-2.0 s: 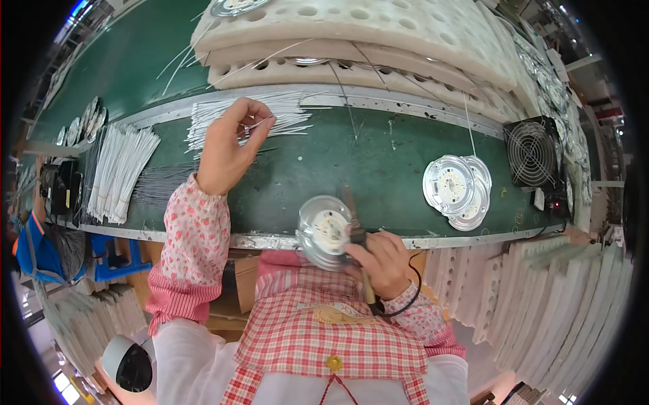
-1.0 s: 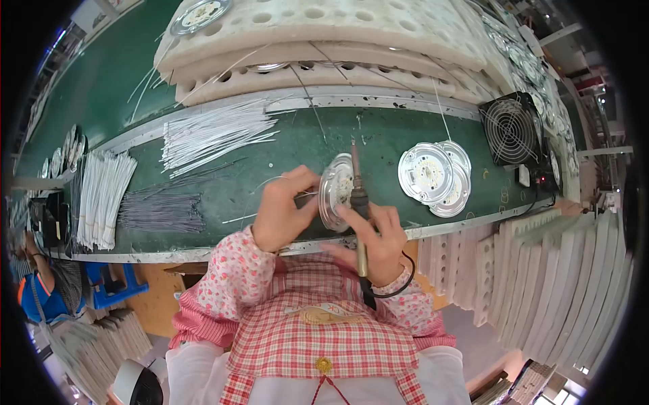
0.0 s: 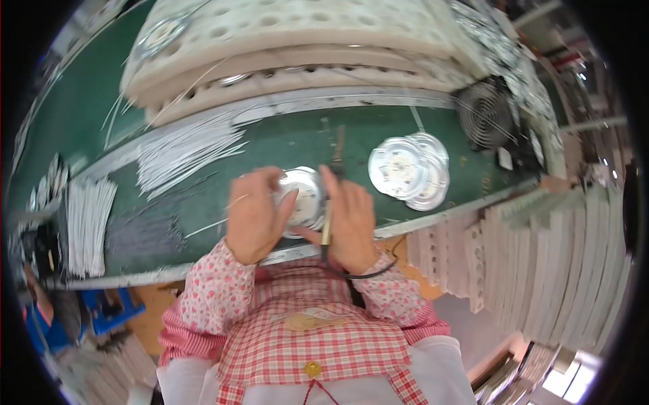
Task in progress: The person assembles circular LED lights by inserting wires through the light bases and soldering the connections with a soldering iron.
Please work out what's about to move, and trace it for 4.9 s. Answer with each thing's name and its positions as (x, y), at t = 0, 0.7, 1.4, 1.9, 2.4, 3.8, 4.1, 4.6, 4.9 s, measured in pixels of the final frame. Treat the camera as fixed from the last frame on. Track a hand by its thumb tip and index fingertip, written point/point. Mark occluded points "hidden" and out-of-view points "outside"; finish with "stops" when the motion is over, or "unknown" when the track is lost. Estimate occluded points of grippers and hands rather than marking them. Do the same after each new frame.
soldering iron: (332, 197) (356, 233) (356, 231) (367, 234) (344, 178) (383, 185) (375, 182) (395, 196) (382, 204)
round silver LED base: (301, 201) (300, 205) (300, 205) (298, 206) (288, 173) hidden hidden (174, 0) (174, 0)
round silver LED base: (398, 168) (398, 168) (398, 168) (398, 168) (398, 168) (354, 187) (348, 187) (364, 199) (355, 206)
thin solder wire: (238, 199) (243, 198) (252, 205) (232, 236) hidden (170, 194) (176, 188) (211, 184) (271, 207)
grey wire: hidden hidden hidden hidden hidden hidden (212, 188) (202, 203) (260, 211)
left hand: (288, 195)/(278, 173) (285, 206)/(285, 196) (291, 202)/(290, 194) (267, 227)/(291, 199) (290, 166)/(290, 134) (200, 194)/(201, 187) (204, 192)/(205, 185) (269, 189)/(267, 183) (333, 216)/(340, 208)
right hand: (300, 227)/(324, 168) (346, 225)/(337, 218) (352, 223)/(341, 217) (342, 231)/(350, 203) (290, 233)/(335, 150) (329, 225)/(383, 152) (325, 225)/(378, 148) (347, 236)/(394, 163) (362, 232)/(370, 166)

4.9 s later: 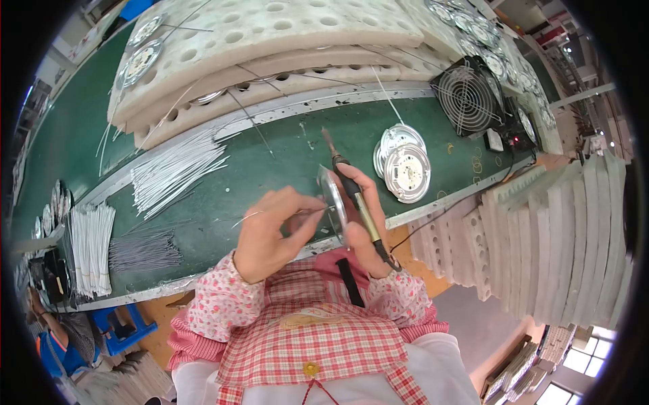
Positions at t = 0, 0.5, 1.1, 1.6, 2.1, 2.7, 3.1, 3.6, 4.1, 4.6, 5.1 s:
soldering iron: (358, 200) (340, 192) (316, 195) (313, 193) (313, 193) (352, 210) (347, 223) (354, 208) (353, 210) (359, 207) (338, 235)
round silver LED base: (334, 206) (321, 202) (296, 213) (291, 215) (287, 206) (288, 205) (288, 205) (288, 205) (288, 205) (289, 205) (311, 240)
thin solder wire: (251, 215) (234, 222) (218, 218) (217, 217) (214, 212) (193, 244) (221, 235) (231, 241) (214, 233) (228, 240) (174, 161)
grey wire: (243, 220) (221, 215) (204, 225) (203, 227) (196, 216) (202, 227) (202, 227) (202, 227) (202, 227) (200, 231) (211, 204)
left hand: (312, 217)/(318, 208) (300, 216)/(306, 205) (278, 219)/(281, 207) (274, 210)/(277, 206) (272, 201)/(257, 185) (254, 235)/(245, 240) (274, 215)/(269, 223) (277, 217)/(277, 216) (265, 219)/(262, 220) (269, 226)/(281, 200) (210, 152)/(207, 147)
right hand: (338, 229)/(344, 164) (343, 209)/(325, 164) (290, 257)/(303, 167) (282, 256)/(300, 168) (288, 227)/(300, 174) (343, 220)/(335, 210) (332, 218)/(327, 210) (341, 199)/(333, 199) (343, 203)/(336, 202) (335, 209)/(336, 189) (326, 263)/(325, 230)

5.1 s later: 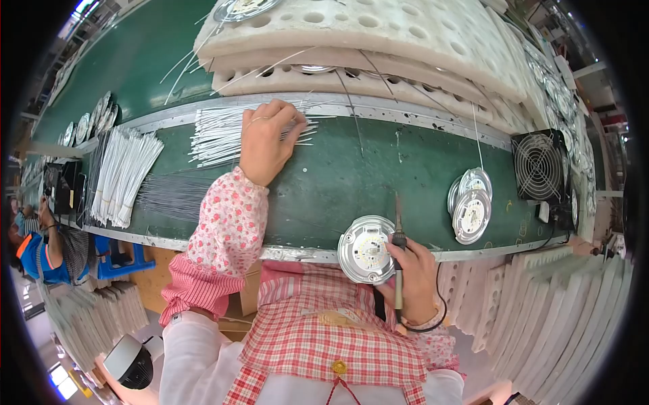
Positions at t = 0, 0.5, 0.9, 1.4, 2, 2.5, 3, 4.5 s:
soldering iron: (399, 253) (430, 215) (421, 226) (418, 204) (402, 201) (417, 237) (411, 265) (413, 253)
round silver LED base: (369, 249) (395, 198) (394, 207) (381, 216) (368, 207) (360, 210) stops
thin solder wire: (258, 119) (320, 175) (319, 201) (312, 194) (309, 191) (296, 217) (310, 228) (306, 202)
grey wire: (296, 182) (318, 159) (323, 165) (348, 165) (394, 185) (422, 200) stops
white wire: (289, 130) (299, 190) (306, 206) (290, 217) (282, 217) (275, 196) stops
left hand: (301, 125)/(299, 119) (375, 195)/(375, 186) (380, 214)/(383, 206) (358, 214)/(365, 204) (379, 209)/(359, 196) (357, 231)/(347, 232) (360, 239)/(354, 241) (359, 214)/(357, 212)
right hand: (375, 275)/(391, 246) (409, 207)/(422, 191) (394, 224)/(414, 202) (369, 263)/(411, 177) (348, 233)/(403, 179) (396, 238)/(414, 218) (406, 263)/(402, 250) (410, 246)/(403, 236)

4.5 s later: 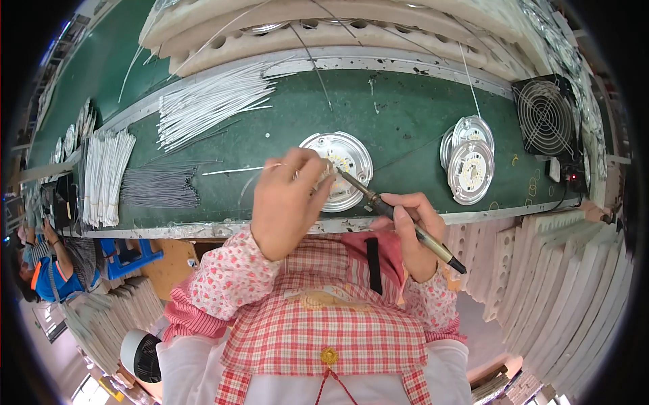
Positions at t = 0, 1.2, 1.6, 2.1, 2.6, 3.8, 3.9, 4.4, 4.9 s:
soldering iron: (399, 218) (395, 211) (401, 205) (396, 210) (392, 217) (463, 168) (476, 174) (491, 171) (463, 175)
round silver LED base: (336, 171) (336, 171) (336, 171) (336, 171) (336, 171) outside outside outside outside
round silver LED base: (471, 172) (471, 172) (471, 172) (471, 172) (471, 172) (471, 172) (471, 172) (465, 170) (423, 173)
thin solder wire: (264, 169) (255, 162) (266, 157) (267, 149) (252, 173) hidden hidden hidden (164, 158)
grey wire: (406, 154) (406, 154) (406, 154) (406, 154) (406, 154) outside outside outside outside
left hand: (327, 176)/(325, 174) (311, 183)/(309, 181) (321, 180)/(320, 176) (320, 179)/(316, 174) (298, 185)/(326, 163) outside outside (129, 78)/(145, 81) (208, 153)/(205, 148)
right hand: (394, 210)/(385, 198) (393, 201)/(382, 192) (397, 194)/(385, 187) (393, 199)/(382, 190) (394, 208)/(382, 196) (413, 174)/(471, 137) (431, 181)/(486, 149) (448, 192)/(501, 143) (385, 214)/(467, 139)

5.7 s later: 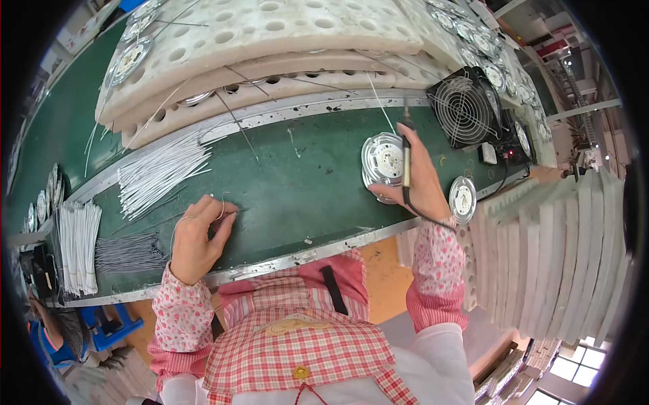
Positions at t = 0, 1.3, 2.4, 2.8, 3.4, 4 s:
soldering iron: (407, 157) (296, 196) (296, 198) (445, 207) (322, 215) (315, 219)
round silver LED base: (386, 160) (294, 213) (273, 213) (255, 204) (258, 198) (258, 198)
thin solder wire: (184, 218) (203, 231) (205, 224) (196, 191) (240, 267) (186, 228)
grey wire: (167, 221) (184, 248) hidden hidden (181, 244) (181, 244)
left hand: (231, 219)/(231, 213) (270, 228)/(270, 218) (254, 223)/(255, 218) (257, 196)/(251, 190) (284, 263)/(286, 256) (239, 211)/(233, 213)
right hand: (377, 185)/(403, 126) (297, 233)/(295, 164) (255, 246)/(288, 174) (411, 224)/(439, 197) (316, 249)/(311, 233) (305, 215)/(301, 202)

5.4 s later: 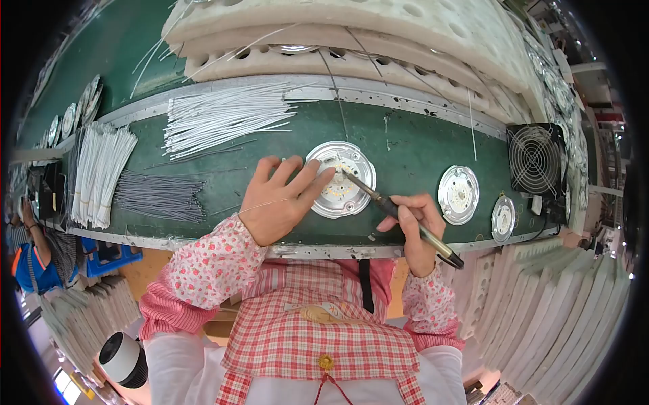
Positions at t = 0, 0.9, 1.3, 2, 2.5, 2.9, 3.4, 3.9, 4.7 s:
soldering iron: (402, 218) (402, 242) (419, 215) (408, 228) (394, 181) (391, 187) (407, 252) (400, 254) (421, 230)
round silver LED base: (339, 179) (364, 223) (385, 186) (380, 200) (362, 199) (356, 196) stops
thin solder wire: (257, 206) (284, 190) (298, 182) (286, 210) (285, 172) (279, 183) (280, 188) (284, 184) (277, 217)
grey wire: (228, 208) (300, 147) (333, 123) (335, 140) (351, 100) (389, 143) (422, 187) (422, 187) (429, 186)
white wire: hidden (278, 85) (284, 191) (278, 207) (263, 203) (254, 215) (259, 196) stops
left hand: (301, 192)/(332, 170) (293, 110)/(289, 104) (366, 195)/(371, 191) (360, 207)/(371, 202) (346, 197)/(349, 187) (361, 202)/(345, 191) (338, 211)/(331, 211) (344, 210)/(333, 209) (322, 217)/(350, 191)
right hand: (402, 207)/(396, 201) (383, 254)/(394, 231) (398, 206)/(409, 189) (381, 222)/(399, 202) (346, 241)/(386, 161) (335, 222)/(391, 164) (385, 242)/(395, 224) (395, 246)/(388, 234) (403, 226)/(408, 210)

